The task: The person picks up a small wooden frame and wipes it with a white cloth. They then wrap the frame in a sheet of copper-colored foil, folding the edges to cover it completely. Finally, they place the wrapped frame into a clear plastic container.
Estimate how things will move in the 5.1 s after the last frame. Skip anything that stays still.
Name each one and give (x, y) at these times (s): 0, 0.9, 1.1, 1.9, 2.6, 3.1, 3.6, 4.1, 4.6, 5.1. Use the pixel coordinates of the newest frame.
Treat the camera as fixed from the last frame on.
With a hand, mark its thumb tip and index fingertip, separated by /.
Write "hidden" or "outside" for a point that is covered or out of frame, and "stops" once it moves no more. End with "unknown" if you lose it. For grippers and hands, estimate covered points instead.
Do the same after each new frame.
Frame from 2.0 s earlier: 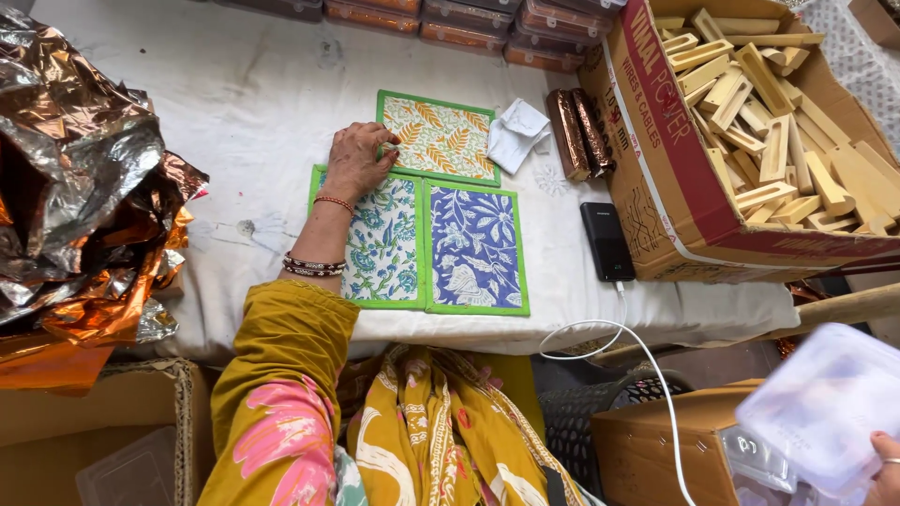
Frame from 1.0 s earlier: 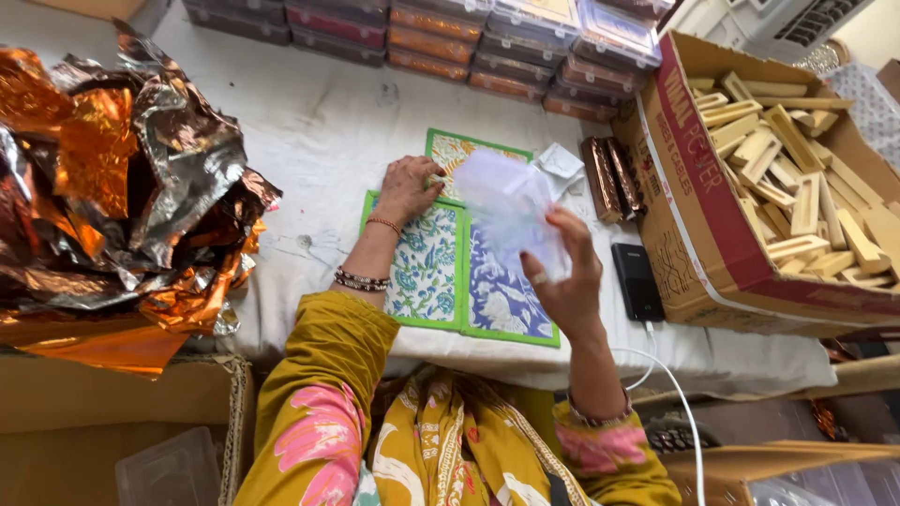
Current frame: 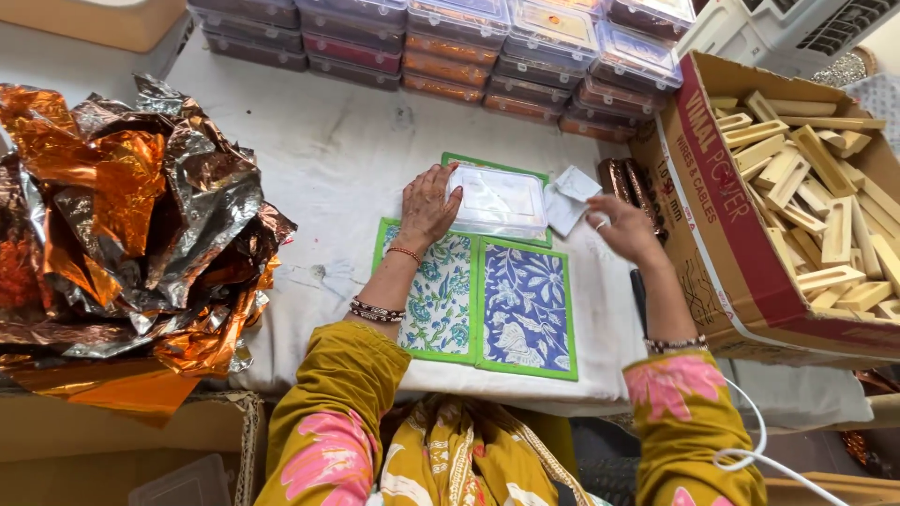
white cloth: (570, 198) (561, 197) (529, 176) (524, 199) (502, 189) (484, 208) (495, 192) (498, 189) (472, 221) (557, 163)
left hand: (460, 191)/(454, 164) (455, 190)/(439, 171) (454, 191)/(441, 172) (477, 202)/(461, 164) (470, 187)/(449, 167) (480, 191)/(460, 175) (474, 184)/(454, 159) (476, 187)/(452, 166) (479, 212)/(461, 165) (495, 217)/(483, 169)
right hand: (583, 219)/(582, 202) (573, 197)/(574, 187) (543, 179)/(545, 162) (529, 197)/(521, 176) (509, 194)/(512, 170) (483, 201)/(482, 171) (496, 202)/(493, 176) (497, 194)/(498, 168) (456, 216)/(454, 179) (538, 178)/(548, 154)

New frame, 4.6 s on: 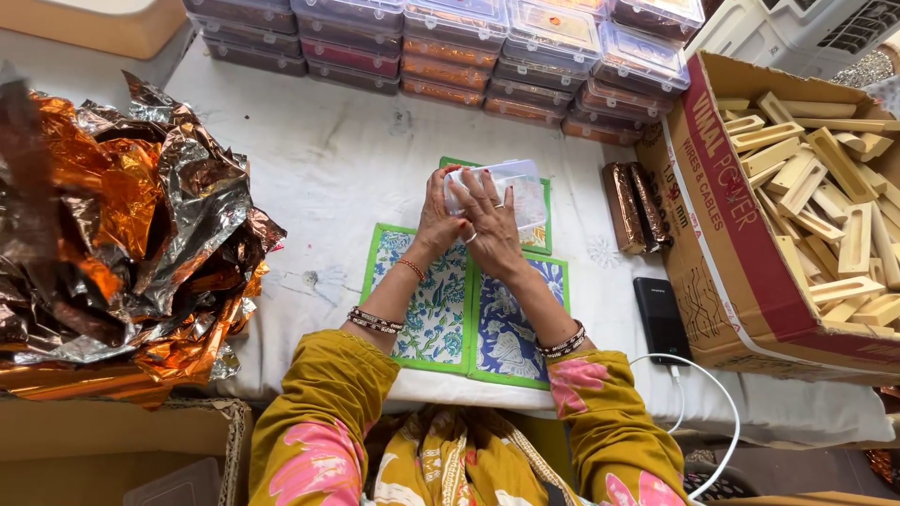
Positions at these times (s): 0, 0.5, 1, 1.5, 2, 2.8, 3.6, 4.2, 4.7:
clear plastic container: (498, 197) (503, 207) (489, 204) (479, 195) (499, 219) (507, 200) (471, 161) (512, 206) (516, 211)
white cloth: (470, 225) (556, 164) (536, 205) (528, 221) (533, 186) (542, 191) (497, 220) (572, 167) (474, 178)
left hand: (477, 215)/(459, 168) (493, 220)/(480, 172) (468, 182)/(453, 159) (442, 170)/(441, 162) (468, 185)/(469, 178) (478, 194)/(462, 188) (462, 185)/(423, 155) (487, 215)/(462, 161) (482, 218)/(466, 168)
right hand: (454, 220)/(451, 182) (537, 180)/(547, 155) (542, 179)/(536, 161) (525, 183)/(522, 166) (558, 177)/(533, 162) (567, 176)/(560, 160) (498, 189)/(490, 174) (566, 176)/(568, 164) (465, 213)/(464, 175)

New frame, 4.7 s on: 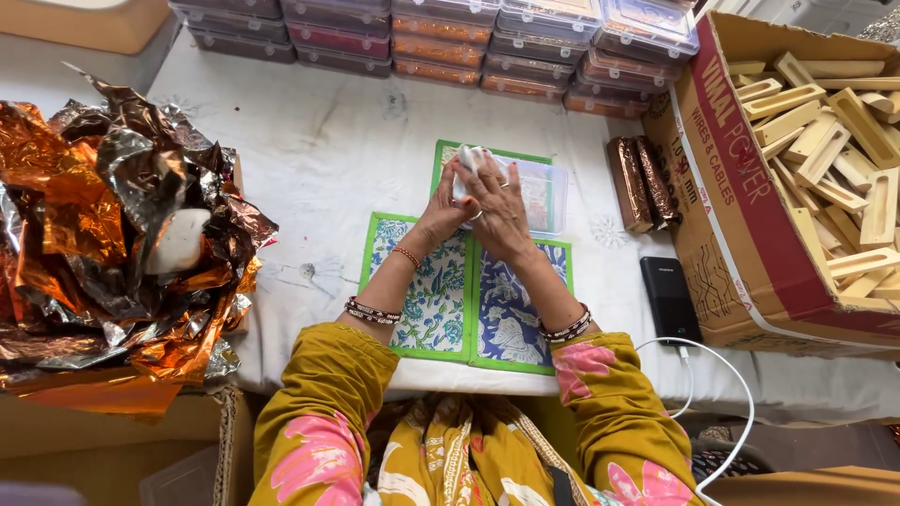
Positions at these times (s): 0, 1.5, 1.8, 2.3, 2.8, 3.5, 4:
clear plastic container: (515, 195) (482, 176) (506, 200) (464, 155) (484, 156) (506, 192) (497, 191)
white cloth: (468, 163) (532, 206) (542, 164) (510, 195) (504, 183) (565, 156) (464, 188)
left hand: (478, 204)/(462, 153) (458, 171)/(432, 141) (481, 191)/(466, 152) (443, 162)/(409, 140) (486, 195)/(446, 144) (456, 169)/(428, 141) (474, 200)/(451, 156)
right hand: (460, 200)/(457, 160) (547, 162)/(518, 158) (573, 155)/(540, 145) (517, 167)/(511, 152) (511, 170)/(512, 147) (553, 160)/(563, 138) (455, 199)/(468, 160)

